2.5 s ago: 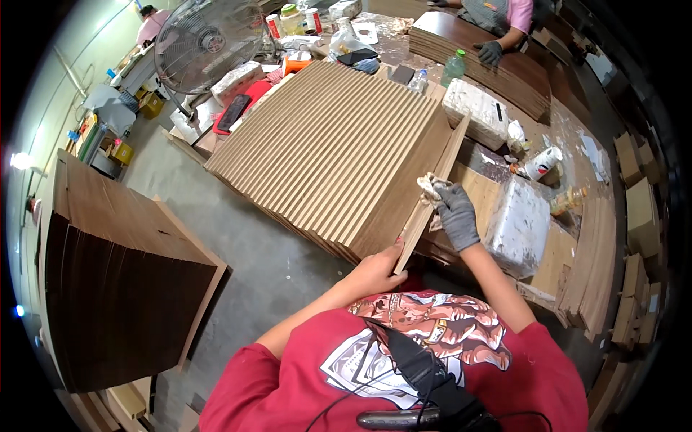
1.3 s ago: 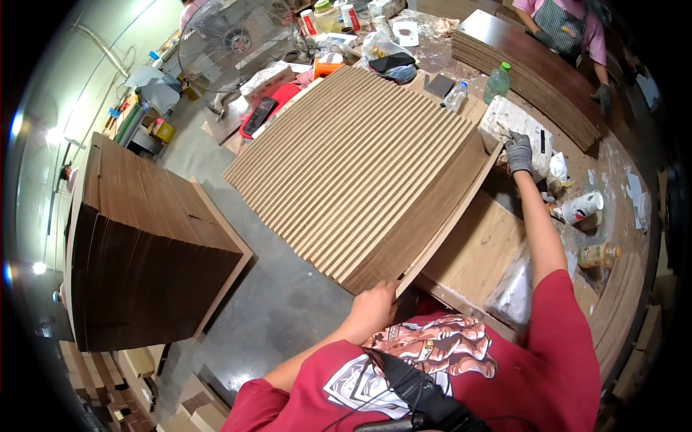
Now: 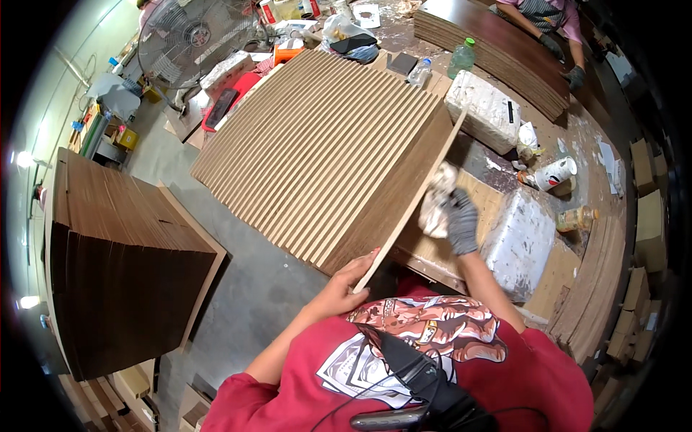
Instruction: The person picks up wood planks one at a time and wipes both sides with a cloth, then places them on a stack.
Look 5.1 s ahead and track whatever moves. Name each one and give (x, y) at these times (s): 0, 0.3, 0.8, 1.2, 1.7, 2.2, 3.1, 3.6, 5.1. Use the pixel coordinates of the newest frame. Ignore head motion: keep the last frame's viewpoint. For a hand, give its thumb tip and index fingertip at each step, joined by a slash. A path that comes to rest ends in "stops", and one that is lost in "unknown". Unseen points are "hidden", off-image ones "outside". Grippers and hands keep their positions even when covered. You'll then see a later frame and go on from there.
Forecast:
stained white cloth: (437, 201) (430, 154) (380, 270) (454, 130) (472, 133) (427, 194) (497, 236) (629, 283) (562, 348)
light wood plank: (415, 202) (421, 201) (428, 198) (424, 208) (428, 190) (418, 187) (489, 202) (599, 260) (592, 296)
left hand: (365, 290)/(378, 253) (374, 292)/(390, 260) (385, 296)/(350, 241) (388, 299)/(390, 260) (384, 262)/(381, 241) (375, 253)/(371, 249) (409, 307)/(429, 287) (490, 327)/(506, 309) (570, 330)/(565, 325)
right hand: (442, 199)/(445, 191) (438, 163)/(434, 158) (387, 268)/(381, 262) (456, 130)/(448, 125) (477, 130)/(478, 123) (408, 193)/(417, 191) (470, 235)/(484, 215) (625, 273)/(626, 270) (569, 343)/(572, 336)

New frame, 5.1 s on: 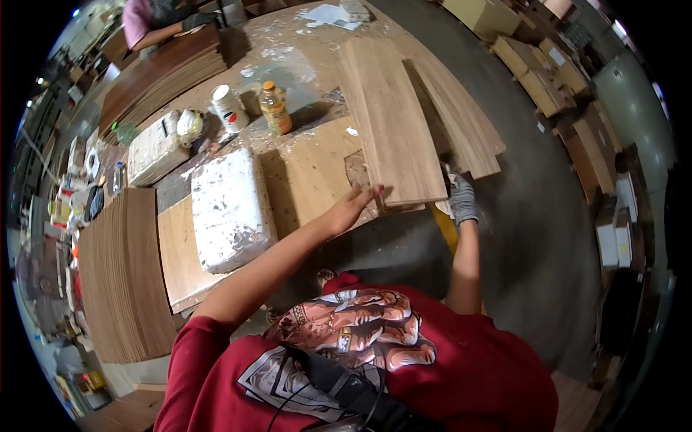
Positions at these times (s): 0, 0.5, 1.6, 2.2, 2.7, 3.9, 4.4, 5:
stained white cloth: (448, 190) (444, 202) (189, 189) (156, 349) (137, 255) (120, 273) (126, 315) (143, 171)
light wood plank: (391, 121) (393, 120) (385, 104) stops
light wood plank: (144, 272) (144, 272) (144, 272) (144, 272) (144, 272) (149, 281) (156, 275) (162, 272)
left hand: (376, 193)/(382, 189) (405, 183)/(389, 194) (169, 366)/(147, 365) (163, 366)/(147, 362) (173, 359)/(146, 361) (173, 366)/(157, 361) (175, 355)/(159, 345) (181, 355)/(164, 339)
right hand: (448, 177)/(443, 168) (439, 194)/(436, 181) (193, 197)/(185, 176) (168, 356)/(161, 350) (138, 253)/(133, 254) (126, 274)/(121, 273) (129, 315)/(129, 307) (146, 166)/(140, 167)

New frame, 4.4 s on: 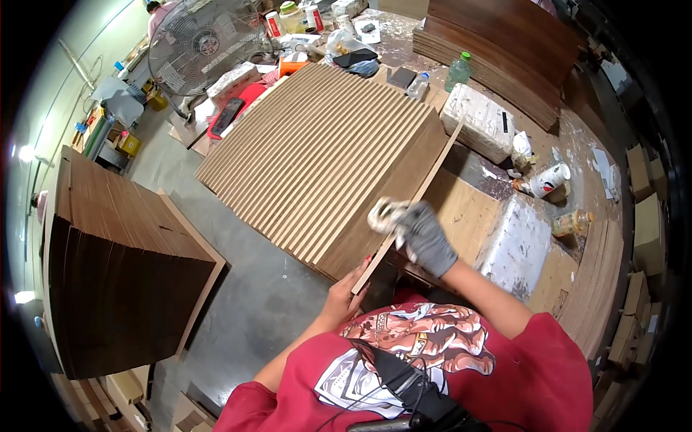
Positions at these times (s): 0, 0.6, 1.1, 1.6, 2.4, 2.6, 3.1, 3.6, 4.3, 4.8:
stained white cloth: (388, 216) (468, 122) (446, 182) (461, 186) (444, 142) (399, 174) (418, 228) (460, 254) (592, 352) (572, 385)
light wood plank: (413, 205) (421, 210) (427, 225) (427, 227) (400, 215) (394, 209) (423, 209) (434, 236) (596, 302) (596, 304)
left hand: (367, 287)/(367, 265) (370, 291)/(378, 267) (384, 309)/(391, 268) (385, 307)/(392, 271) (364, 290)/(367, 276) (364, 281)/(365, 275) (365, 287)/(383, 260) (374, 300)/(374, 270) (570, 317)/(562, 321) (591, 307)/(583, 308)
right hand: (399, 225)/(402, 216) (476, 124)/(470, 117) (444, 170)/(441, 174) (462, 183)/(460, 182) (444, 135)/(445, 131) (401, 193)/(410, 185) (422, 214)/(415, 211) (444, 258)/(452, 242) (591, 356)/(593, 355) (571, 389)/(575, 387)

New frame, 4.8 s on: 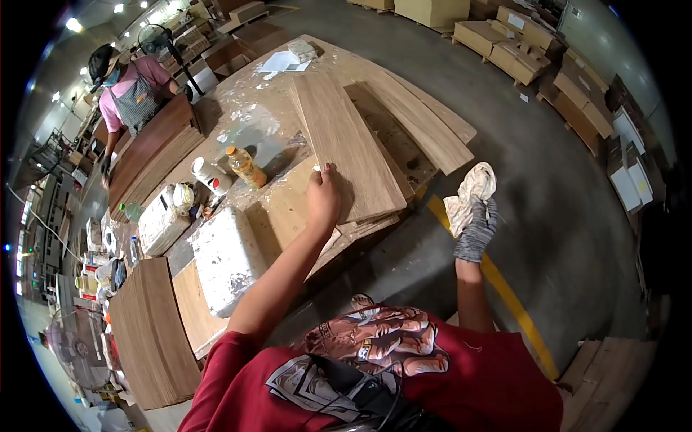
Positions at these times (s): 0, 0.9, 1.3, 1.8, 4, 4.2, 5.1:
stained white cloth: (471, 194) (366, 167) (329, 184) (162, 324) (149, 260) (152, 300) (148, 305)
light wood plank: (344, 146) (341, 131) stops
left hand: (327, 165)/(334, 174) (314, 229)/(307, 221) (236, 365)/(239, 357) (218, 419)/(217, 412) (188, 375)/(165, 375) (193, 372)/(164, 373) (191, 376)/(190, 377)
right hand: (477, 199)/(482, 187) (370, 187)/(366, 172) (342, 189)/(323, 177) (165, 324)/(161, 317) (147, 281)/(148, 278) (153, 302)/(149, 300) (148, 305)/(143, 302)

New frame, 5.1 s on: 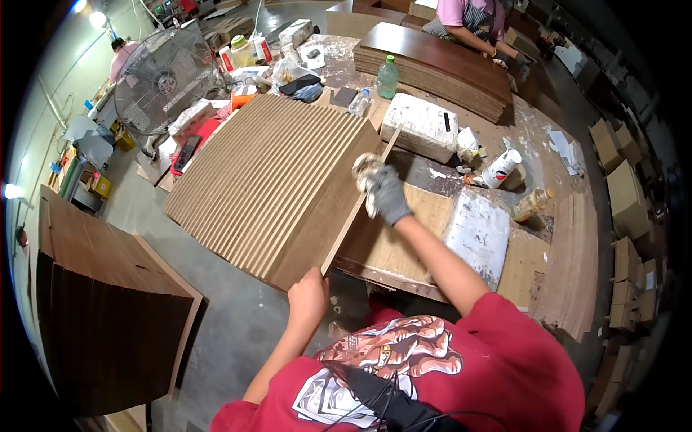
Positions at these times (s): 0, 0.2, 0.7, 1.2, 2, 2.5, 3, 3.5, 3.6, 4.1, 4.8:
stained white cloth: (368, 175) (406, 135) (365, 218) (385, 243) (455, 264) (568, 311) (579, 345) (565, 318) (553, 335) (486, 313) (389, 198)
light wood plank: (359, 203) (368, 212) (370, 222) (382, 217) (448, 241) (576, 273) (579, 278) (583, 283) stops
left hand: (327, 279)/(319, 277) (339, 291)/(329, 273) (351, 304)/(334, 273) (346, 289)/(334, 267) (375, 306)/(377, 302) (543, 292)/(535, 296) (564, 289)/(552, 284) (546, 307)/(539, 295) (533, 319)/(532, 307) (491, 324)/(497, 304) (365, 199)/(359, 179)
right hand: (369, 177)/(367, 167) (404, 134)/(400, 130) (368, 214)/(368, 219) (392, 223)/(385, 228) (462, 260)/(464, 256) (582, 318)/(585, 310) (592, 348)/(595, 340) (569, 332)/(569, 329) (561, 346)/(561, 343) (505, 320)/(505, 307) (528, 346)/(523, 334)

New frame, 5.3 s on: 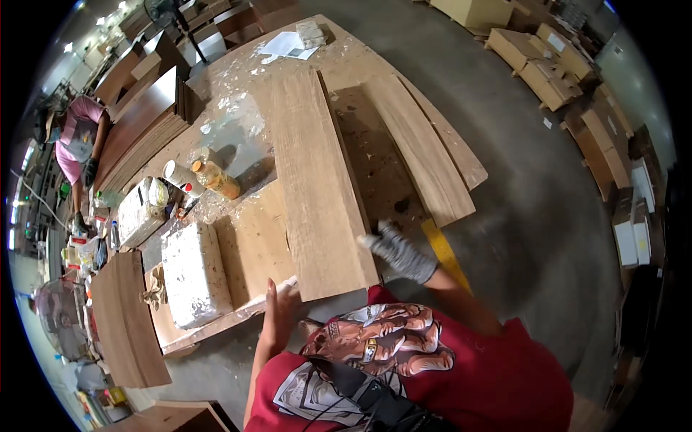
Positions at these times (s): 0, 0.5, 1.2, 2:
light wood plank: (319, 184) (314, 178) (311, 183) (311, 200)
small stack of light wood planks: (330, 188) (321, 181) (320, 188) (320, 212)
left hand: (267, 283)/(294, 281) (319, 268)/(320, 262) (321, 272)/(327, 260) (295, 321)/(295, 313)
right hand: (368, 249)/(366, 225) (345, 256)/(342, 239) (304, 70)/(312, 71) (331, 100)/(317, 99)

